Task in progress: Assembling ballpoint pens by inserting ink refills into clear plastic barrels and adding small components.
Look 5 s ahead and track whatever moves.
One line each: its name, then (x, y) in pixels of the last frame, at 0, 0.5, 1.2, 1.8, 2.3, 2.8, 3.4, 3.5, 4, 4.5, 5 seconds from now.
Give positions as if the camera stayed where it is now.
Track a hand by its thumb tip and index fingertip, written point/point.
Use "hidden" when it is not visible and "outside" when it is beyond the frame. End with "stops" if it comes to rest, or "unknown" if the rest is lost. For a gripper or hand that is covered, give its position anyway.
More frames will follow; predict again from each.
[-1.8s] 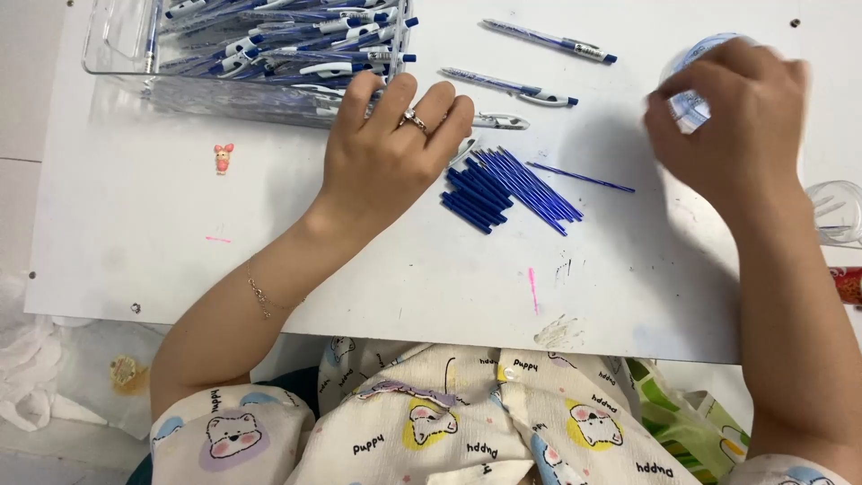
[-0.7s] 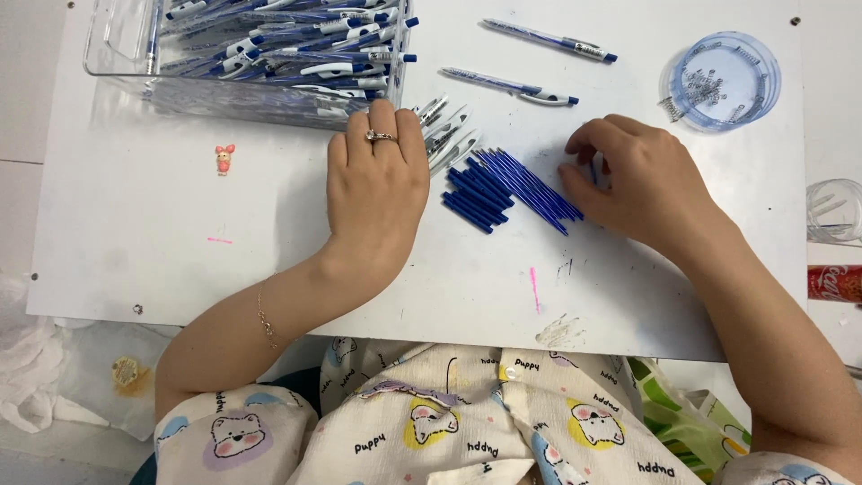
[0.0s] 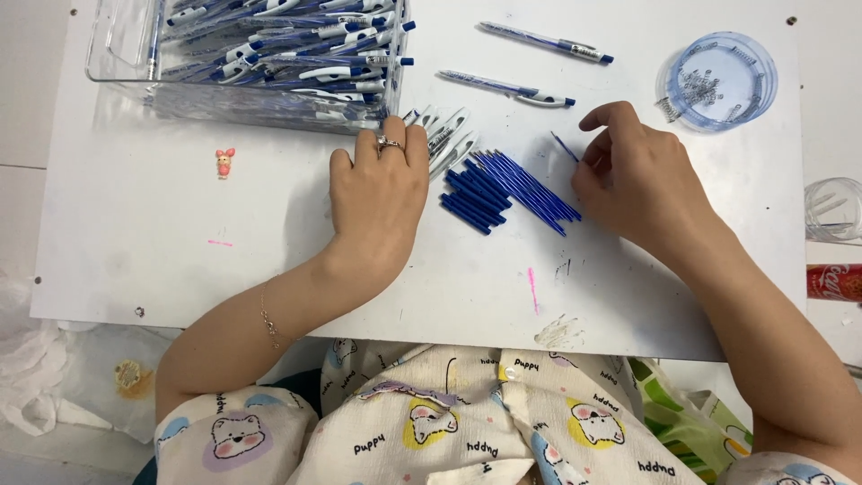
clear pen with white clip: (506, 88) (506, 88) (522, 116) (526, 145) (454, 99) (448, 96) (438, 86) (438, 87) (439, 86) (440, 83) (451, 78)
dark blue plunger tube: hidden hidden hidden hidden (691, 60) (679, 58) (482, 196) (480, 197) hidden hidden hidden
thin blue ink refill: hidden hidden hidden hidden (540, 112) (591, 156) stops
left hand: (380, 155)/(404, 150) (380, 149)/(401, 140) (443, 113)/(482, 85) (472, 127)/(471, 141) (414, 65)/(427, 91) (411, 61)/(428, 87) (398, 53)/(418, 75) (401, 51)/(418, 74) (399, 55)/(418, 75) (396, 53)/(418, 74) (397, 77)/(413, 77)
right hand: (591, 173)/(593, 129) (556, 147)/(557, 115) (605, 115)/(599, 126) (616, 124)/(615, 129) (741, 32)/(731, 45) (724, 38)/(720, 45) (493, 197)/(503, 204) (487, 206)/(502, 201) (588, 108)/(586, 105) (696, 73)/(697, 63) (623, 152)/(617, 149)

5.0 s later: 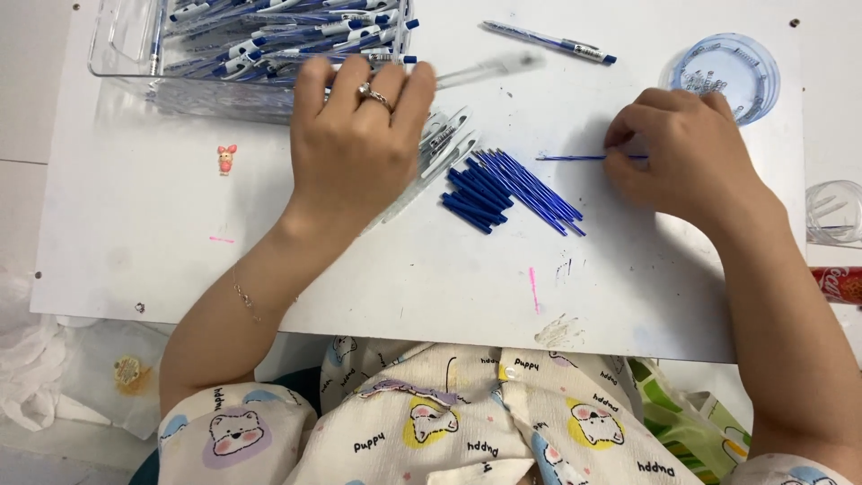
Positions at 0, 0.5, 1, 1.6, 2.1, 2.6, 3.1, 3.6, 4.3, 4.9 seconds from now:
clear pen with white clip: (455, 78) (406, 131) hidden hidden hidden hidden hidden hidden hidden hidden
thin blue ink refill: (593, 158) (553, 197) hidden hidden hidden hidden hidden hidden hidden hidden
clear pen with white clip and barcode: (550, 42) (550, 42) (550, 42) (564, 67) (530, 149) (535, 139) (553, 163) (548, 135) (473, 119) (465, 114)
dark blue plunger tube: hidden hidden hidden hidden hidden hidden hidden (643, 103) (720, 56) (702, 73)
thin blue ink refill: hidden hidden hidden hidden hidden hidden hidden hidden (506, 120) (617, 108)
left hand: (402, 77)/(417, 77) (380, 195)/(385, 150) (352, 191)/(362, 180) (403, 142)/(395, 127) (463, 125)/(482, 139) (448, 121)/(477, 130) (510, 186)/(484, 168) (493, 165)/(442, 148) (437, 86)/(422, 116) (456, 88)/(419, 106)
right hand: (625, 154)/(619, 151) (568, 193)/(560, 194) (583, 102)/(588, 66) (613, 90)/(611, 76) (599, 137)/(594, 123) (612, 110)/(614, 125) (615, 127)/(614, 131) (659, 94)/(661, 94) (771, 47)/(772, 53) (732, 93)/(752, 74)

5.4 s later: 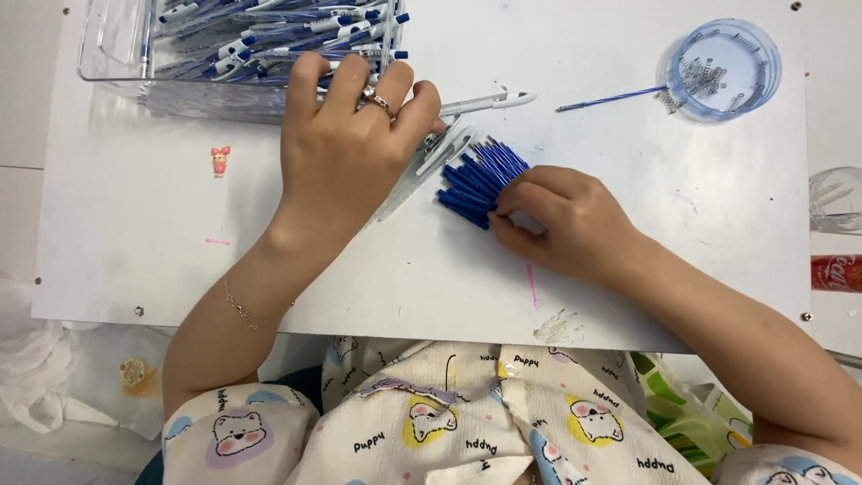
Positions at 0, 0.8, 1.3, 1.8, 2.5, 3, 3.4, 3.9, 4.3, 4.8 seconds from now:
clear pen with white clip and barcode: (451, 108) (479, 104) (475, 107) (477, 105) (484, 87) (483, 89) (481, 92) (471, 80) (390, 131) hidden
thin blue ink refill: (613, 98) (591, 103) (573, 119) (561, 160) (545, 168) stops
small metal spring: hidden hidden hidden hidden (608, 64) (625, 107) (625, 107) (597, 114) hidden hidden
small tangle of metal springs: (668, 100) (668, 100) (668, 100) (668, 100) (674, 119) (677, 132) (696, 94) hidden hidden hidden
left hand: (447, 85)/(408, 102) (469, 123)/(403, 114) (470, 121)/(404, 114) (469, 120)/(403, 115) (455, 125)/(395, 107) (458, 122)/(401, 107) (460, 117)/(403, 109) (449, 106)/(398, 105) (387, 139)/(353, 161) (335, 188)/(331, 138)
right hand: (495, 212)/(505, 214) (576, 116)/(575, 92) (568, 119)/(567, 126) (558, 108)/(558, 116) (614, 66)/(623, 71) (682, 136)/(693, 117) (707, 96)/(711, 99) (606, 113)/(615, 113) (710, 54)/(760, 28) (711, 48)/(769, 29)

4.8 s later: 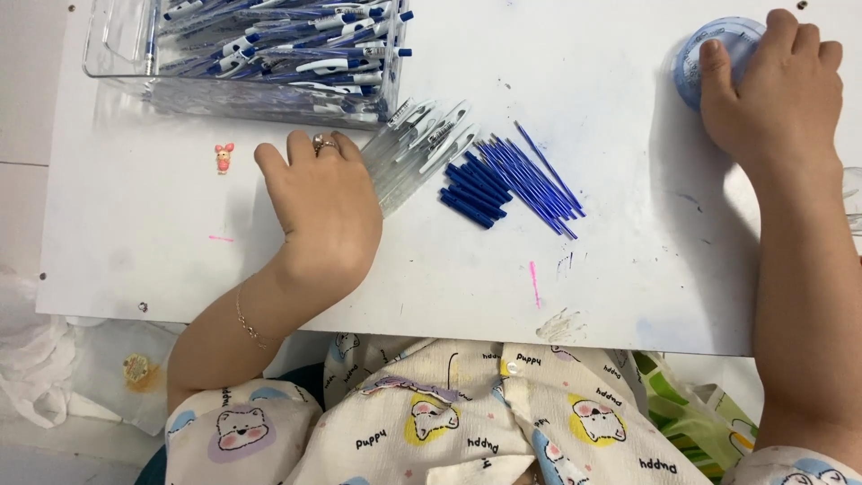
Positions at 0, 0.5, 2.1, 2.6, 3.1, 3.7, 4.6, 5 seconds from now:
bunch of blue and white pens: hidden (319, 39) hidden hidden hidden (581, 31) (540, 51) (540, 51)
clear pen with white clip and barcode: hidden hidden hidden hidden (684, 30) (790, 13) (558, 60) (508, 141)
left hand: (337, 187)/(333, 137) (338, 71)/outside unknown
right hand: (715, 49)/(774, 29) (650, 76)/(708, 9) (666, 68)/(718, 13) (641, 75)/(677, 34) (661, 66)/(646, 78) (768, 16)/(744, 24) (556, 146)/(546, 162) (589, 135)/(569, 143)

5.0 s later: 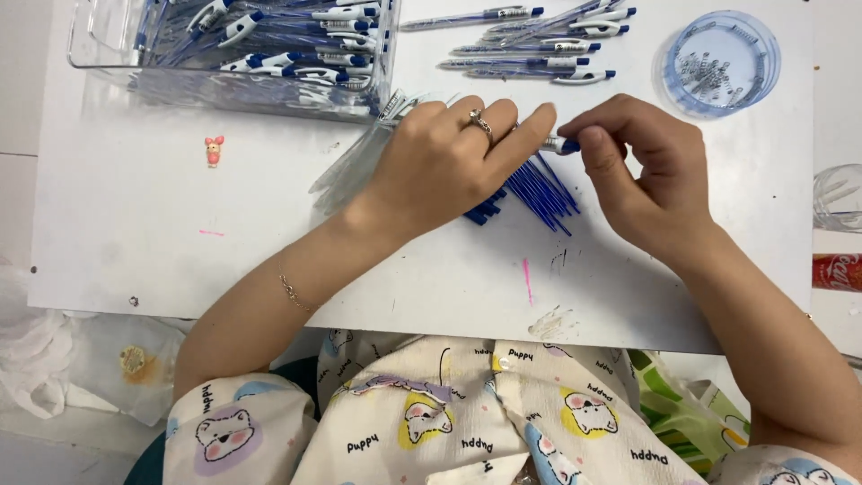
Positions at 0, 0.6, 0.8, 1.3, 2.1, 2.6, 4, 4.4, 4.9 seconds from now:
clear pen with white clip and barcode: (505, 135) (500, 136) (488, 107) (487, 138) (358, 3) (372, 18) (449, 102) (429, 78) (405, 113)
dark blue plunger tube: (570, 145) (569, 140) (566, 110) (558, 147) (550, 143) (484, 178) hidden hidden hidden
thin blue ink refill: hidden hidden hidden hidden (455, 28) (495, 79) hidden hidden hidden
left hand: (505, 109)/(541, 112) (496, 114)/(541, 128) (482, 83)/(551, 94) (496, 117)/(534, 140) outside (440, 21)/(451, 55) (526, 158)/(547, 161) (446, 64)/(450, 77) (355, 139)/(398, 115)
right hand: (588, 129)/(567, 137) (584, 136)/(582, 140) (630, 115)/(627, 133) (563, 147)/(567, 152) (565, 153)/(574, 168) (490, 179)/(507, 157) (543, 141)/(510, 185) (680, 51)/(656, 43) (658, 50)/(663, 34)

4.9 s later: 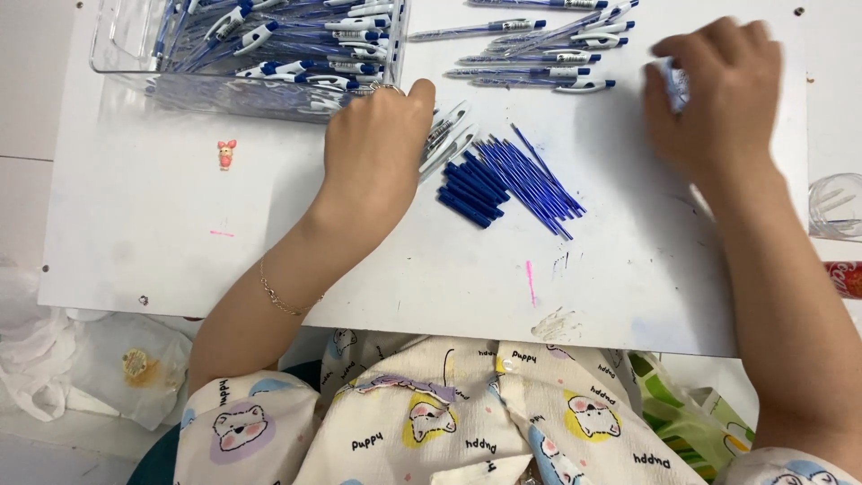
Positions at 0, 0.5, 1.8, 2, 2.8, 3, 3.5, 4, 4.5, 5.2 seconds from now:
clear pen with white clip: (544, 85) (558, 86) (514, 110) (469, 68) (397, 71) (393, 66) (448, 127) (470, 151) (433, 89) (474, 150)
dark blue plunger tube: hidden hidden (601, 110) (658, 66) (647, 93) (662, 88) (623, 122) (648, 99) (479, 192) hidden
thin blue ink refill: hidden hidden hidden (581, 66) (577, 81) (582, 78) (541, 110) (529, 158) hidden hidden
left hand: (362, 149)/(404, 126) (370, 132)/(416, 101) (486, 93)/(479, 112) (427, 51)/(433, 79) (363, 61)/(366, 76) (364, 51)/(363, 73) (482, 94)/(468, 98) (469, 119)/(479, 147) (410, 25)/(427, 60) (490, 98)/(512, 94)
right hand: (654, 67)/(659, 52) (630, 93)/(629, 87) (626, 100)/(629, 108) (688, 66)/(698, 81) (690, 102)/(670, 105) (716, 98)/(690, 106) (682, 117)/(654, 138) (694, 118)/(670, 126) (484, 208)/(476, 194) (551, 144)/(519, 152)

